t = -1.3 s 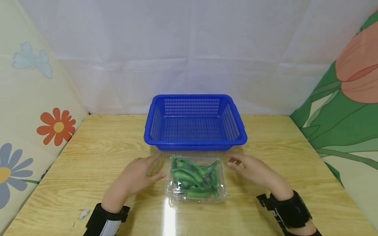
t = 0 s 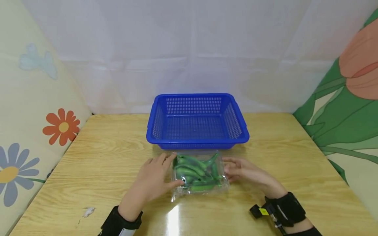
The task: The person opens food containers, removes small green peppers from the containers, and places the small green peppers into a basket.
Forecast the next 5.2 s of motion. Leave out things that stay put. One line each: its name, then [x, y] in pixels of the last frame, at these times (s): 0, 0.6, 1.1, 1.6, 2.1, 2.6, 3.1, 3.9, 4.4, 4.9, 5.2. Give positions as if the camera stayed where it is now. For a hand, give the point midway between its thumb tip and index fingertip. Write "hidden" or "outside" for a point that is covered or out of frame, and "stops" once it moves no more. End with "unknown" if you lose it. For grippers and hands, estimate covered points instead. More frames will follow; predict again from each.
left hand: [187, 167] [194, 174] [193, 185] [192, 185] [190, 181] [192, 182] stops

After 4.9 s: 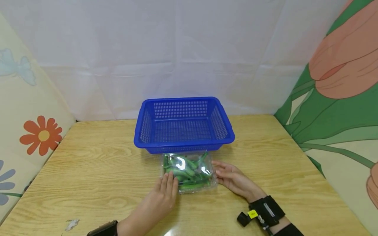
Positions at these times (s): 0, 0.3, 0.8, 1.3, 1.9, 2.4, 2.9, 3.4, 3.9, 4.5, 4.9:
left hand: [183, 184] [182, 185] [181, 183] [197, 182] [219, 177] [222, 177] [223, 176] stops

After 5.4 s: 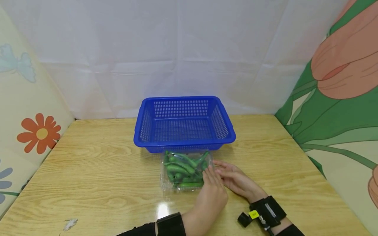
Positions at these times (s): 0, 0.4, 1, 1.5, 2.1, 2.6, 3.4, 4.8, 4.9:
left hand: [227, 180] [228, 180] [228, 181] [227, 179] [225, 175] [212, 167] [192, 158] [186, 153] [185, 153]
right hand: [221, 167] [222, 167] [221, 167] [221, 166] [223, 166] [223, 167] [222, 168] [219, 179] [219, 186]

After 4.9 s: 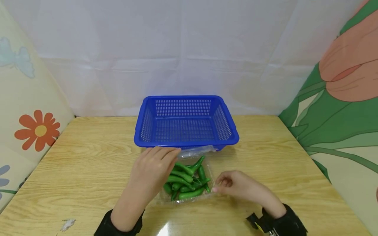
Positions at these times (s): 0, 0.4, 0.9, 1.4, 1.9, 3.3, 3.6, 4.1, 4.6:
clear plastic clamshell container: [186, 176] [185, 177] [184, 182] [184, 184] [184, 188] [185, 184] [185, 183] [183, 181] [182, 178]
pair of small green peppers: [181, 178] [179, 180] [180, 183] [182, 187] [189, 188] [200, 182] [201, 181] [199, 179] [196, 174]
left hand: [187, 155] [186, 155] [180, 156] [174, 160] [168, 167] [148, 185] [148, 186] [145, 184] [143, 183]
right hand: [222, 189] [222, 193] [224, 186] [225, 181] [226, 172] [231, 160] [232, 159] stops

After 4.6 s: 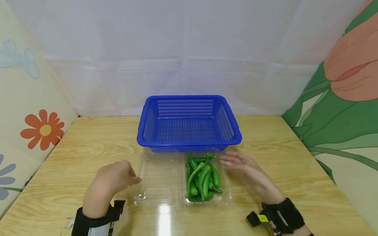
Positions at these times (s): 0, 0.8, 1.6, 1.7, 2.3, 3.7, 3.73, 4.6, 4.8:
left hand: [145, 182] [146, 187] [145, 181] [145, 179] [166, 164] [192, 166] stops
right hand: [235, 158] [232, 158] [232, 158] [234, 157] [242, 151] [211, 174] [211, 175] [209, 179] [205, 176]

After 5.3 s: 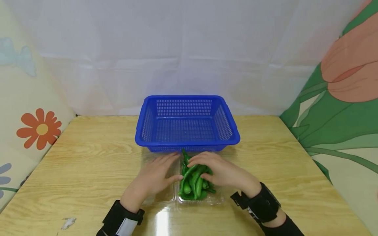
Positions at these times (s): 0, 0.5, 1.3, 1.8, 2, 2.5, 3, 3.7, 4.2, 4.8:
pair of small green peppers: [193, 173] [193, 173] [193, 172] [193, 171] [193, 171] [194, 168] [197, 160] [202, 146] [211, 136] [217, 133]
right hand: [203, 172] [204, 172] [203, 170] [204, 170] [205, 168] [206, 167] [212, 161] [218, 148] [226, 139] [232, 135]

